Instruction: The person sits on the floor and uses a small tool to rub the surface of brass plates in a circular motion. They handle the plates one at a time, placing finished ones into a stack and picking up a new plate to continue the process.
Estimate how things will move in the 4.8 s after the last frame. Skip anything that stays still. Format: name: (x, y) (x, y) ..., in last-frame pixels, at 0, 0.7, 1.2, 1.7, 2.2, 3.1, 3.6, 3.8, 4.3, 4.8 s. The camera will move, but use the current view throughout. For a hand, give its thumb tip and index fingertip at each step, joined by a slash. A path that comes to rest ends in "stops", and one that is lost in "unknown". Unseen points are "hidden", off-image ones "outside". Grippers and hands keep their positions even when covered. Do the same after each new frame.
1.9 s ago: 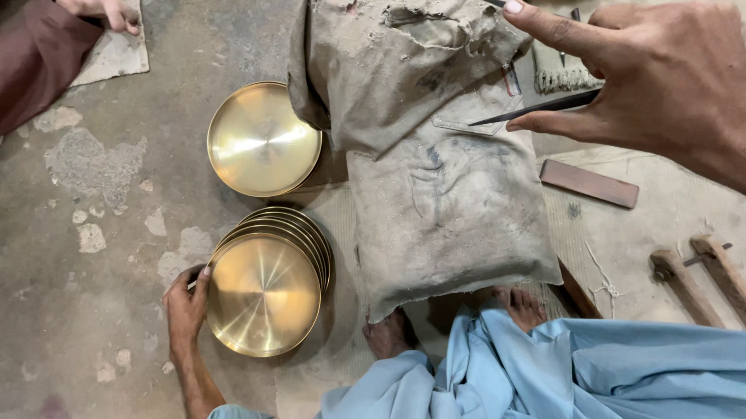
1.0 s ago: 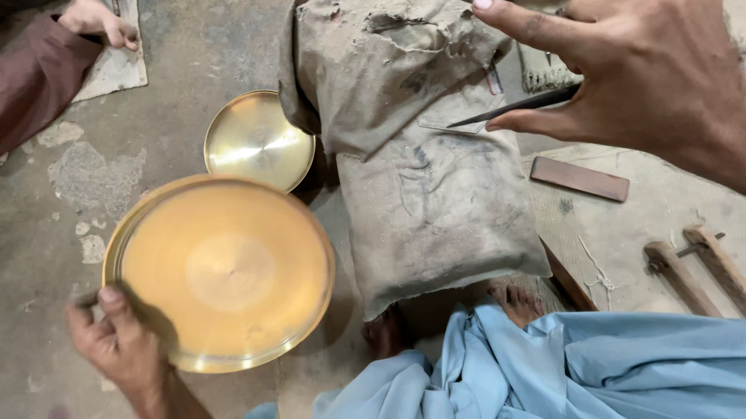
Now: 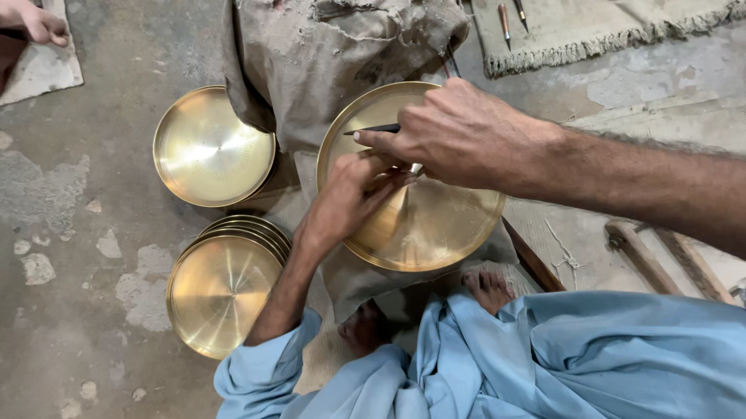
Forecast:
dark metal divider compass: (387, 130) (378, 128) (375, 131) (374, 131) (374, 132) (377, 132) (404, 136) (391, 140) (415, 152) (373, 146)
left hand: (409, 179)/(413, 161) (416, 177)/(422, 164) (413, 178)/(416, 168) (415, 180)/(418, 168) (416, 180)/(420, 170) (414, 179)/(417, 167) (301, 155)/(302, 152) (321, 146)/(323, 142) (331, 176)/(327, 187) (335, 171)/(331, 167)
right hand: (409, 159)/(361, 128) (400, 166)/(353, 130) (402, 161)/(362, 130) (407, 158)/(356, 133) (410, 159)/(357, 135) (407, 167)/(358, 133) (424, 152)/(363, 123) (411, 134)/(350, 149) (434, 169)/(380, 115) (397, 153)/(347, 164)

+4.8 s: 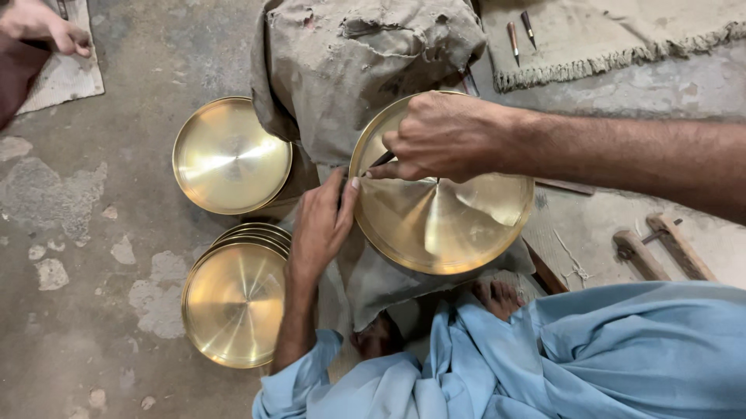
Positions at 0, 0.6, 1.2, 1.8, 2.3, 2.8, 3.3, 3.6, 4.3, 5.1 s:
dark metal divider compass: (390, 157) (447, 168) (400, 147) (400, 136) (448, 165) (447, 168) (438, 167) (449, 170) stops
left hand: (354, 181)/(348, 176) (368, 210)/(361, 195) (358, 168)/(347, 173) (355, 162)/(348, 163) (371, 216)/(364, 234) (371, 215)/(364, 223) (358, 154)/(349, 167) (371, 216)/(364, 228) (373, 218)/(365, 231) (369, 207)/(363, 214)
right hand: (414, 164)/(365, 174) (460, 184)/(422, 117) (440, 147)/(388, 150) (443, 155)/(380, 145) (458, 172)/(435, 112) (455, 181)/(422, 114) (445, 156)/(388, 138) (459, 182)/(439, 110) (459, 184)/(450, 111) (460, 180)/(482, 124)

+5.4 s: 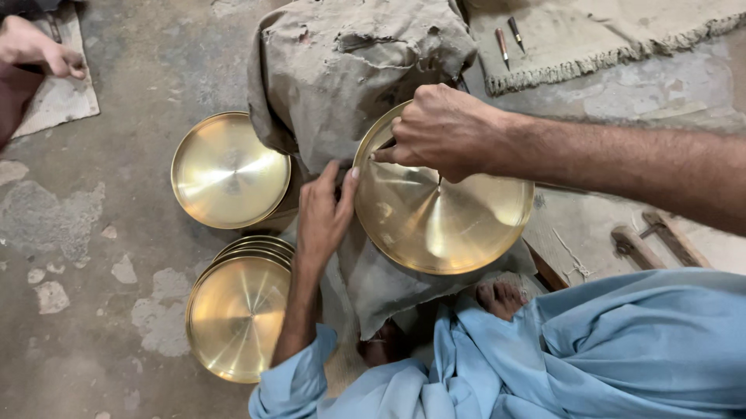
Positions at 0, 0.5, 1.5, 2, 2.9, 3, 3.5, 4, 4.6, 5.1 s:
round brass plate: (442, 185) (441, 182) (443, 181) (440, 185) (428, 194) (378, 194) (217, 193) (242, 168) (251, 166) (251, 166)
dark metal divider compass: (399, 145) (447, 174) (446, 178) (431, 161) (500, 71) (511, 57) (503, 103) (492, 112) stops
left hand: (353, 171)/(349, 171) (374, 223)/(366, 233) (370, 217)/(364, 220) (371, 213)/(366, 212) (306, 201)/(308, 197) (246, 227)/(251, 223) (152, 224)/(147, 210) (182, 197)/(177, 191) (193, 312)/(177, 307) (169, 325)/(165, 332)
right hand: (438, 150)/(382, 158) (460, 188)/(447, 117) (459, 189)/(461, 120) (434, 158)/(452, 129) unknown

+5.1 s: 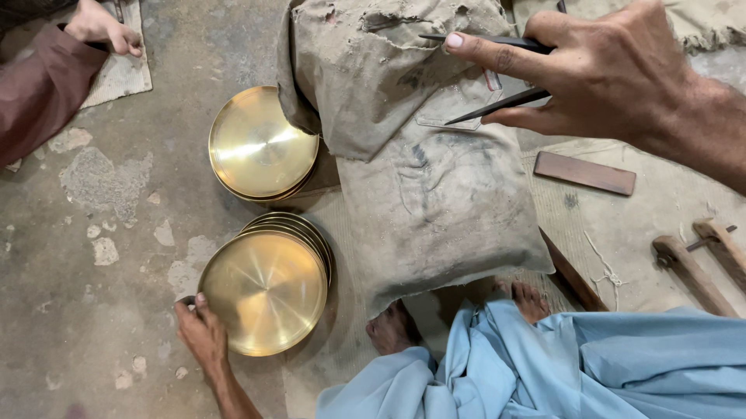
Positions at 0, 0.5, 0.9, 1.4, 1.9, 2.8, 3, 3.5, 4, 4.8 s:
round brass plate: (262, 293) (269, 234) (441, 180) (443, 181) (443, 181) (443, 181) (443, 181) (452, 184) (455, 182) (459, 184)
dark metal divider compass: (519, 99) (533, 80) (498, 147) (412, 131) (406, 128) (407, 129) (410, 129) (408, 155) (458, 173) (452, 169)
left hand: (198, 285)/(195, 292) (172, 249)/(171, 244) (355, 161)/(351, 162) (435, 186)/(443, 164) (444, 181)/(445, 167) (443, 179)/(448, 167) (406, 170)/(407, 157) (361, 161)/(366, 153) (366, 182)/(367, 167) (371, 150)/(371, 157)
right hand: (491, 131)/(450, 56) (497, 117)/(456, 31) (496, 161)/(438, 100) (444, 153)/(396, 130) (442, 166)/(397, 129) (434, 163)/(393, 130) (427, 151)/(397, 122) (427, 157)/(419, 142) (472, 172)/(466, 116) (457, 148)/(436, 129)

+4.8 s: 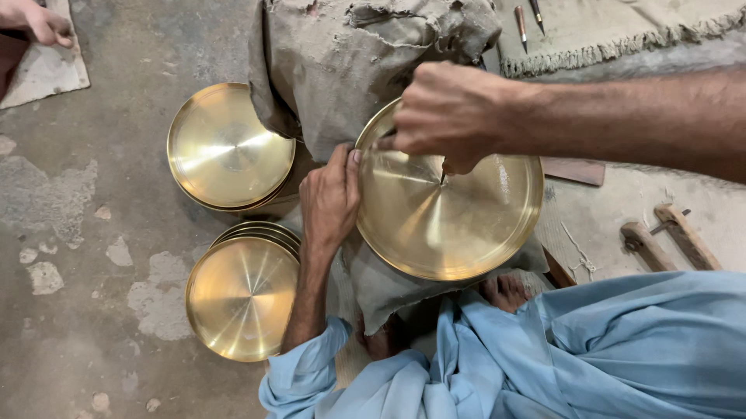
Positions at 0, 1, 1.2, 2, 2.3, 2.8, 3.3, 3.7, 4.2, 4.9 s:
round brass plate: (448, 185) (447, 178) (446, 176) stops
dark metal divider compass: (441, 170) (451, 168) (449, 163) (448, 160) (452, 164) (445, 161) (451, 157) (452, 159) (447, 160) (446, 158)
left hand: (355, 152)/(353, 159) (371, 214)/(367, 222) (366, 196)/(360, 202) (356, 147)/(349, 158) (363, 187)/(358, 192) (359, 144)/(353, 160) (366, 185)/(359, 198) (361, 174)/(355, 186) (362, 139)/(354, 149) (357, 143)/(353, 151)
right hand: (444, 148)/(422, 129) (462, 177)/(420, 108) (459, 159)/(417, 114) (462, 153)/(393, 129) (463, 170)/(416, 111) (452, 141)/(392, 128) (463, 166)/(422, 105) (463, 168)/(420, 106) (459, 158)/(400, 125) (455, 150)/(400, 123)

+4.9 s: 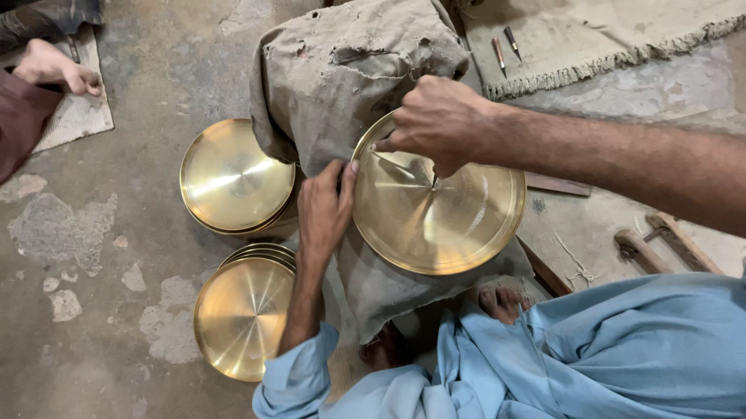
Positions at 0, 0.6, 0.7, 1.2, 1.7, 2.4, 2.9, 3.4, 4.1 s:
round brass plate: (437, 189) (438, 187) (438, 187) (445, 184) (444, 184) (193, 210) (229, 175) stops
dark metal divider compass: (435, 176) (442, 175) (439, 176) (444, 176) (470, 102) (491, 105) (492, 118) (491, 125) (484, 128)
left hand: (351, 166)/(348, 173) (362, 213)/(358, 222) (350, 181)/(346, 191) (383, 236)/(377, 252) (360, 159)/(354, 176) (143, 256)/(154, 252) (191, 193)/(194, 201) (188, 296)/(179, 296) (170, 336)/(171, 339)
right hand: (443, 168)/(391, 145) (454, 184)/(426, 124) (448, 176)/(400, 138) (456, 187)/(470, 129) (453, 136)/(423, 30) (473, 138)/(442, 27) (474, 151)/(441, 54) (478, 161)/(445, 68) (472, 162)/(436, 74)

